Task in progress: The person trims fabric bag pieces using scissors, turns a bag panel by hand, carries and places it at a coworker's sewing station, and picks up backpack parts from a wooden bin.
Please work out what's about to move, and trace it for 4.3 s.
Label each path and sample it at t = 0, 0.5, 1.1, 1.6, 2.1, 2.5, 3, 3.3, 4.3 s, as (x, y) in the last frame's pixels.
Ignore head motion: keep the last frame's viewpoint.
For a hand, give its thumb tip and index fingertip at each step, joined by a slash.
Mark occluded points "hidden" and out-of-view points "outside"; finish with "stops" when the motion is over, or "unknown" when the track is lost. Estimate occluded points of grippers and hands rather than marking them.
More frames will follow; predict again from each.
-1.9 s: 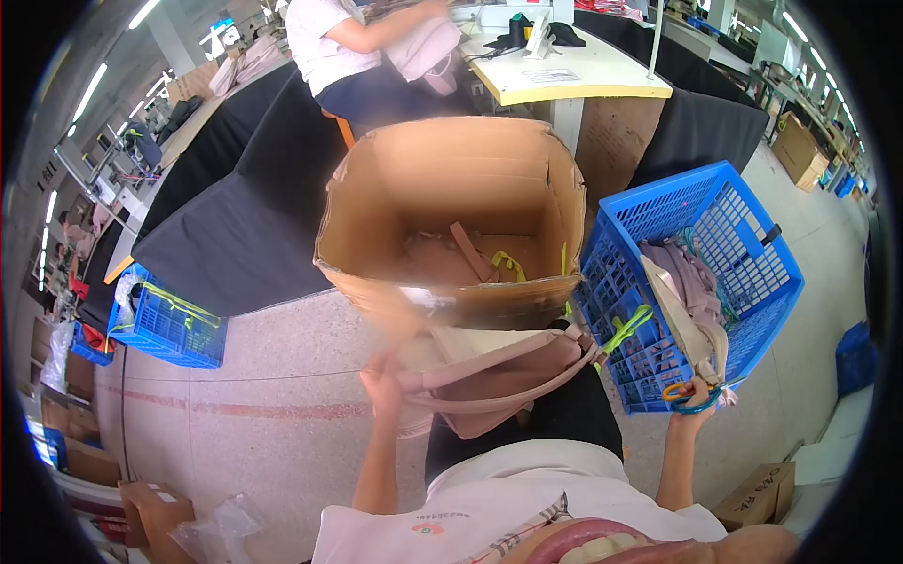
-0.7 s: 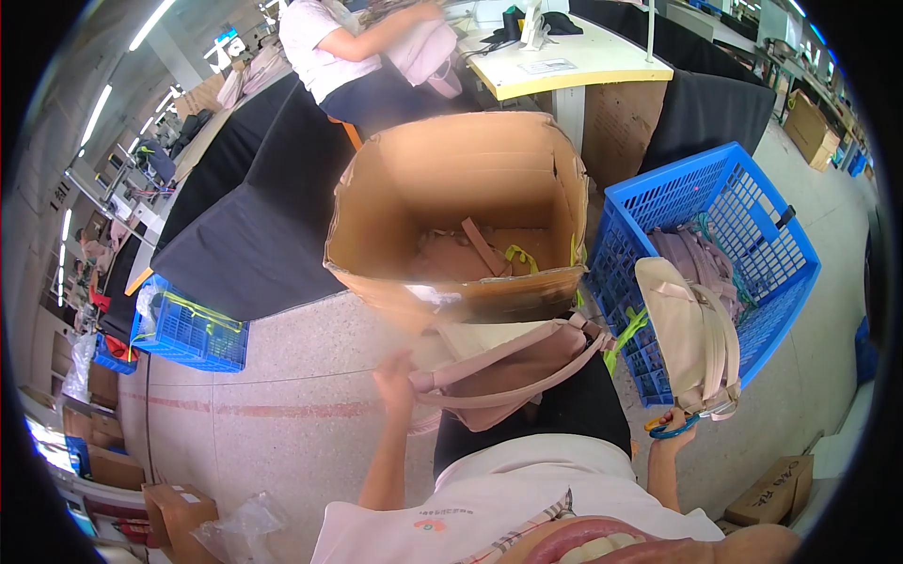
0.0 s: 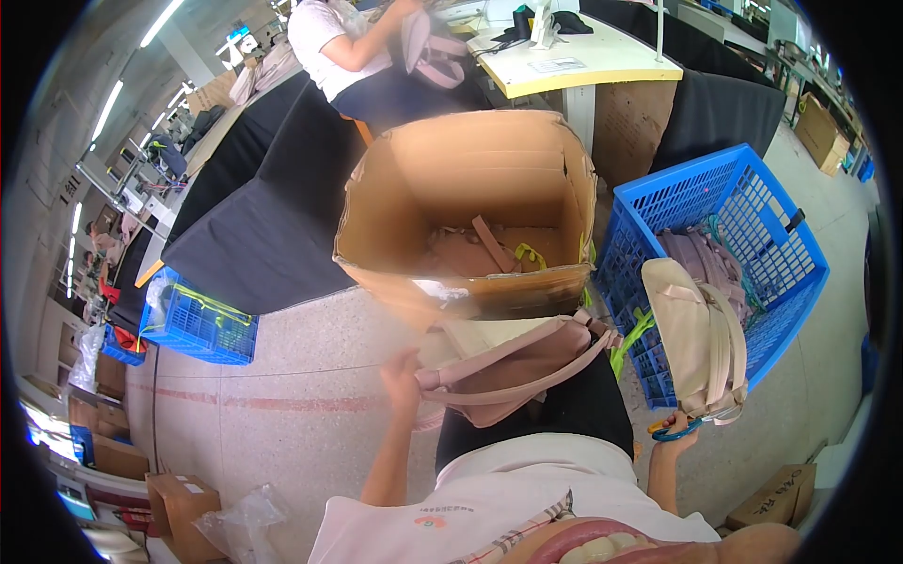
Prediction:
blue and orange handled scissors: (680, 424) (676, 424) (729, 405) (707, 410) (663, 362) (662, 287) (677, 324) (678, 328) (681, 348)
pink backpack panel with straps: (511, 365) (509, 358) (522, 360) (525, 359) (519, 359) (513, 353) (513, 357) (522, 355) (486, 342)
beige backpack panel with straps: (696, 338) (694, 335) (705, 332) (704, 341) (681, 308) (677, 267) (686, 283) (688, 266) (686, 264)
left hand: (414, 357)/(418, 352) (418, 359)/(422, 350) (428, 354)/(433, 346) (436, 353)/(441, 348) (436, 360)/(442, 354) (432, 365)/(435, 359) (431, 362)/(435, 356) (438, 373)/(437, 360) (389, 329)/(386, 320)
right hand: (678, 413)/(684, 414) (680, 408)/(680, 417) (731, 381)/(730, 389) (707, 392)/(714, 391) (665, 346)/(670, 345) (670, 283)/(668, 277) (676, 304)/(681, 308) (691, 301)/(692, 301) (660, 344)/(672, 326)

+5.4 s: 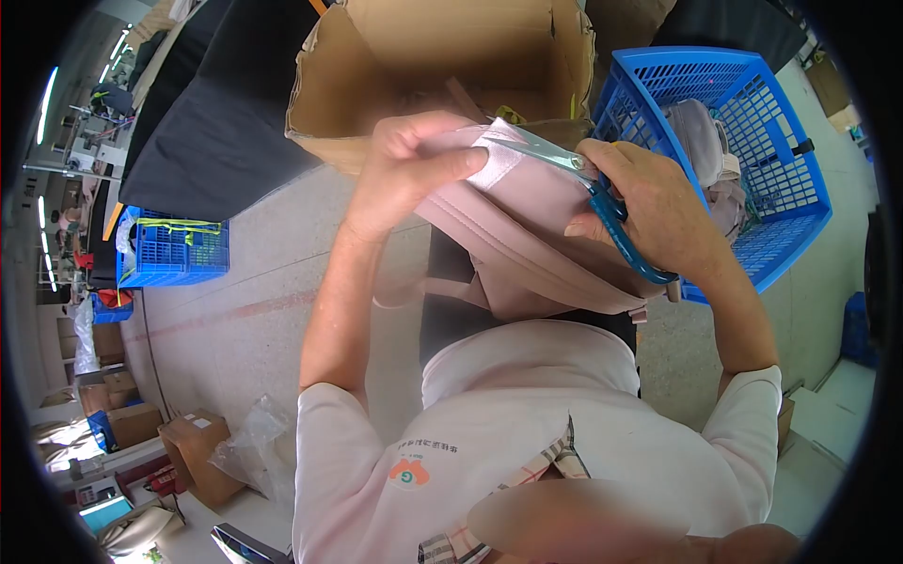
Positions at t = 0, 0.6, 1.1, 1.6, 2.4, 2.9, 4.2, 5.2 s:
blue and orange handled scissors: (595, 190) (604, 184) (616, 184) (647, 174) (664, 176) (682, 237) (806, 186) (749, 159)
pink backpack panel with straps: (533, 228) (543, 231) (554, 233) (564, 231) (572, 239) (560, 226) (543, 88) (555, 194)
left hand: (488, 165)/(488, 134) (516, 174)/(516, 152) (540, 184)/(540, 157) (535, 181)/(531, 154) (485, 165)/(485, 129) (412, 131)/(416, 116) (388, 73)/(395, 45) (456, 174)/(454, 161)
right hand: (577, 228)/(594, 160) (587, 219)/(607, 170) (598, 230)/(607, 155) (630, 221)/(643, 178) (647, 202)/(646, 165) (657, 251)/(661, 220) (802, 206)/(778, 127) (734, 192)/(745, 127)

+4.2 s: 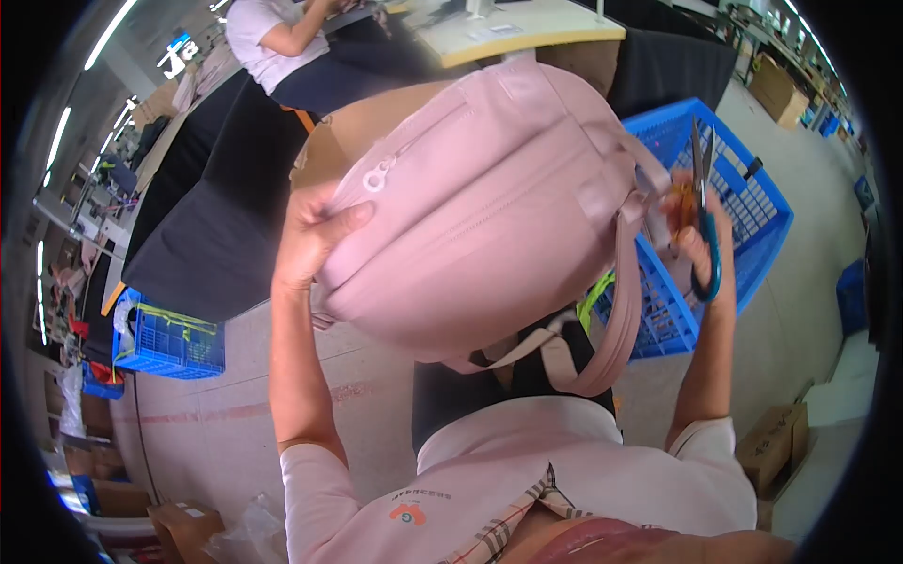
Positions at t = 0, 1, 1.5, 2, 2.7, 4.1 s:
blue and orange handled scissors: (701, 214) (651, 216) (644, 217) (642, 214) (632, 200) (590, 250)
pink backpack panel with straps: (477, 211) (499, 287) (502, 298) (502, 294) (487, 300) (479, 317)
left hand: (371, 213)/(374, 190) (424, 282)/(422, 273) (427, 292)/(428, 279) (426, 296)/(426, 282) (438, 296)/(449, 276) (403, 296)/(389, 268)
right hand: (690, 235)/(674, 176) (643, 247)/(643, 191) (640, 252)/(639, 197) (642, 267)/(624, 194) (621, 247)/(604, 188) (591, 281)/(574, 234)

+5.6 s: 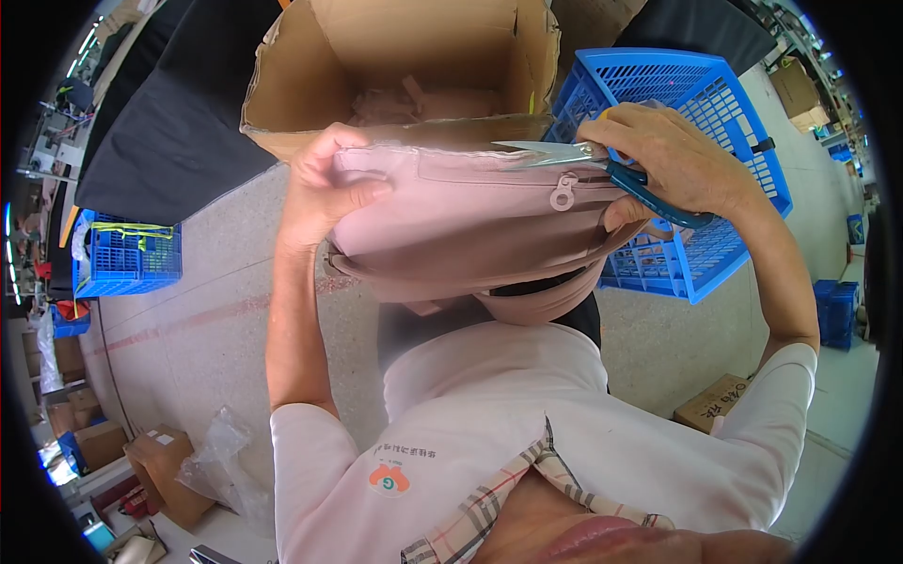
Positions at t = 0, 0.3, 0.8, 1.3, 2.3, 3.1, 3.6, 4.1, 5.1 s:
blue and orange handled scissors: (610, 166) (603, 170) (620, 149) (612, 171) (588, 155) (551, 167) (535, 151) (516, 159) (499, 167)
pink backpack panel with straps: (473, 223) (465, 224) (462, 230) (458, 231) (451, 231) (435, 230) (430, 229) (426, 230) (410, 224)
left hand: (390, 193)/(372, 152) (387, 190)/(367, 150) (371, 205)/(347, 169) (365, 208)/(339, 174) (370, 217)/(339, 178) (363, 211)/(337, 182) (361, 212)/(332, 181) (360, 216)/(332, 186) (351, 206)/(327, 160)
right hand: (611, 226)/(596, 142) (606, 223)/(601, 156) (628, 215)/(602, 124) (613, 219)/(600, 152) (593, 217)/(582, 136) (554, 217)/(559, 151) (545, 213)/(537, 129) (530, 214)/(512, 139) (496, 212)/(508, 155)

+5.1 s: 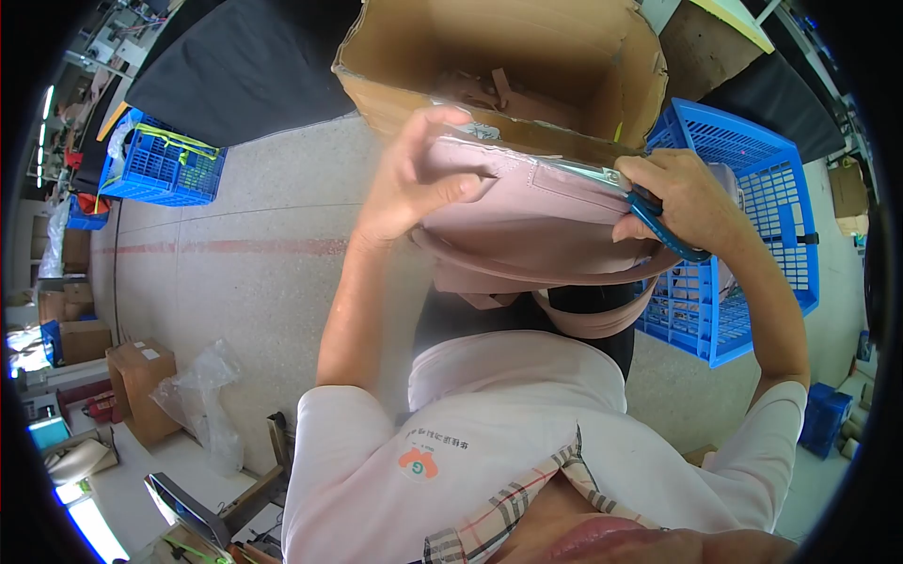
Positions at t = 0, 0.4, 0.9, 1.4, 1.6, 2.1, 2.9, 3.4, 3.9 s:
blue and orange handled scissors: (631, 196) (621, 199) (605, 180) (602, 177) (599, 172) (707, 180) (650, 231) (577, 214) (551, 149)
pink backpack panel with straps: (533, 220) (526, 227) (536, 230) (541, 234) (540, 227) (522, 181) (362, 105) (384, 143) (429, 150)
left hand: (480, 182)/(463, 126) (481, 183)/(477, 156) (515, 197)/(509, 164) (532, 203)/(530, 167) (532, 193)/(526, 160) (395, 130)/(394, 115) (271, 180)/(272, 162) (315, 202)/(303, 196) (325, 221)/(331, 212)
right hand: (617, 236)/(639, 187) (604, 249)/(623, 184) (593, 247)/(598, 158) (589, 232)/(613, 174) (591, 214)/(610, 171) (696, 196)/(692, 171) (628, 234)/(634, 212) (549, 228)/(552, 199) (526, 145)/(526, 139)

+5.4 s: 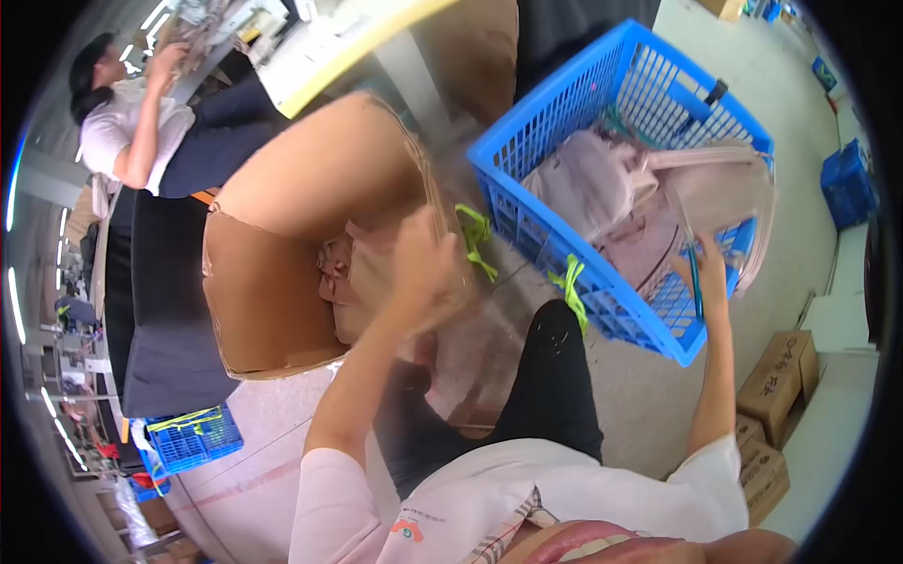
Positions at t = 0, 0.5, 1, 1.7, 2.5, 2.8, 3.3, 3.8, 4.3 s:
blue and orange handled scissors: (691, 268) hidden hidden outside stops
beige backpack panel with straps: (586, 183) (586, 183) (586, 183) (593, 152) (789, 154) (801, 189) (821, 206) (823, 207) (802, 189)

